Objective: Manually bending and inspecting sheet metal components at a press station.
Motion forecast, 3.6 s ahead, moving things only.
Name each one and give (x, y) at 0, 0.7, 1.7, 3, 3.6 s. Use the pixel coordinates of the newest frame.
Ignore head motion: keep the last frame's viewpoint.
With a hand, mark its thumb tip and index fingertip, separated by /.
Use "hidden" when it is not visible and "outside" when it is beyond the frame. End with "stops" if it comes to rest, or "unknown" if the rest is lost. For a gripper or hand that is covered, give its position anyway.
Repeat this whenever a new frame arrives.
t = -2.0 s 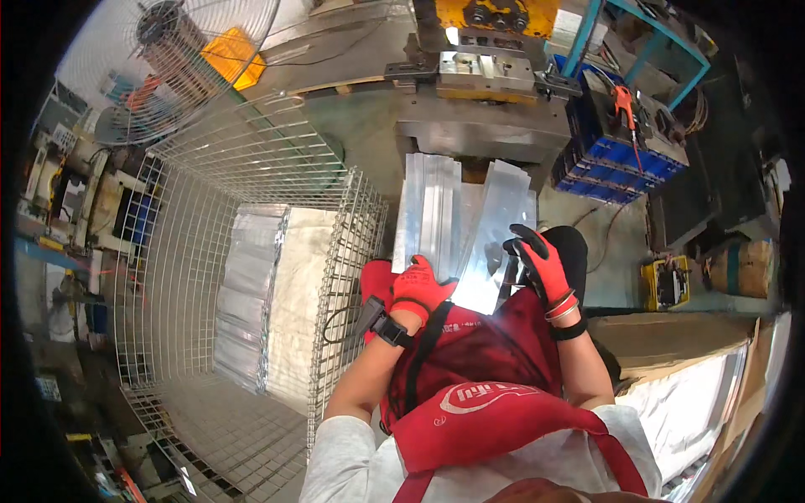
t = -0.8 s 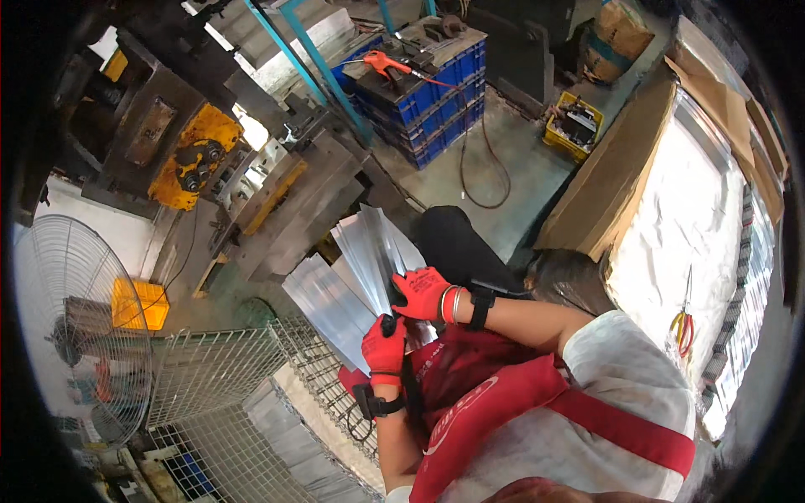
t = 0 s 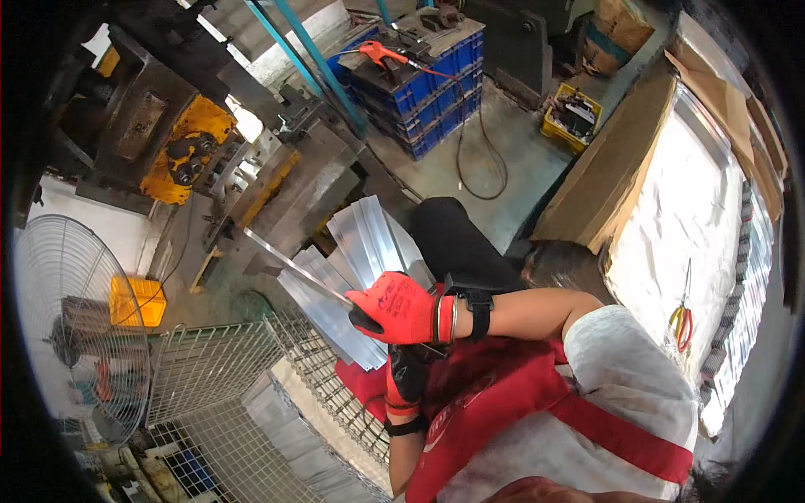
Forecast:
flat silver metal strip: (324, 289) (299, 225) (301, 224) (299, 218) (299, 216)
left hand: (419, 350)/(412, 334) (336, 286)/(340, 272) (349, 277)/(330, 258) (319, 259)/(332, 255) (321, 257)/(332, 255)
right hand: (359, 319)/(365, 301) (310, 219)/(305, 221) (301, 218)/(311, 225) (301, 218)/(310, 226) (303, 215)/(304, 222)

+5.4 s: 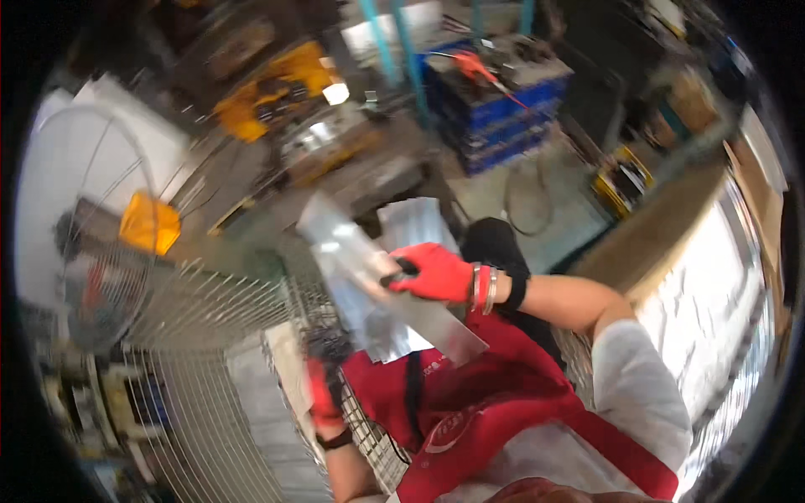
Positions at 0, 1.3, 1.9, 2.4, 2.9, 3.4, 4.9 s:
flat silver metal strip: (380, 277) (357, 199) (357, 196) (355, 196) (363, 197) (358, 196) (415, 254)
left hand: (313, 362)/(317, 339) (367, 238)/(388, 235) (375, 240)/(391, 238) (399, 259)/(385, 234) (408, 274)/(393, 246) (382, 244)/(395, 240) (453, 339)/(472, 317)
right hand: (391, 284)/(396, 276) (356, 182)/(353, 187) (363, 190)/(357, 191) (363, 190)/(357, 194) (370, 202)/(369, 203) (368, 191)/(361, 195) (429, 251)/(407, 257)

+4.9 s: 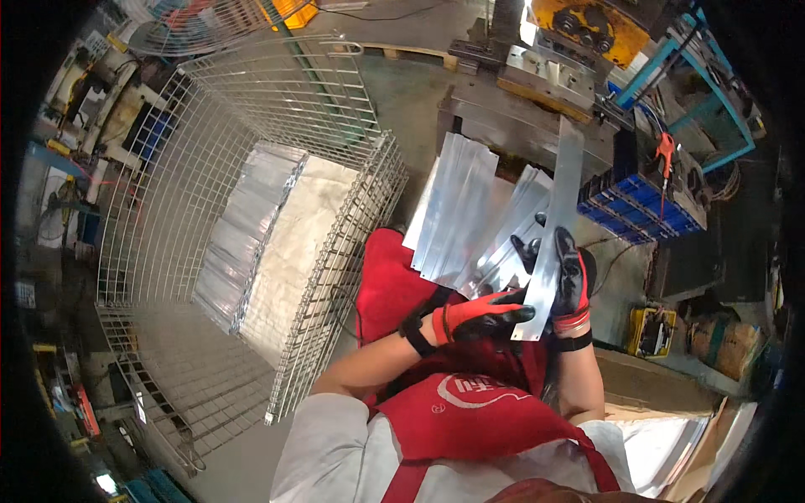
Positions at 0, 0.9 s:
flat silver metal strip: (556, 229) (456, 195)
left hand: (519, 316)/(536, 312) (459, 276)/(424, 249)
right hand: (572, 239)/(544, 223) (554, 243)/(530, 231)

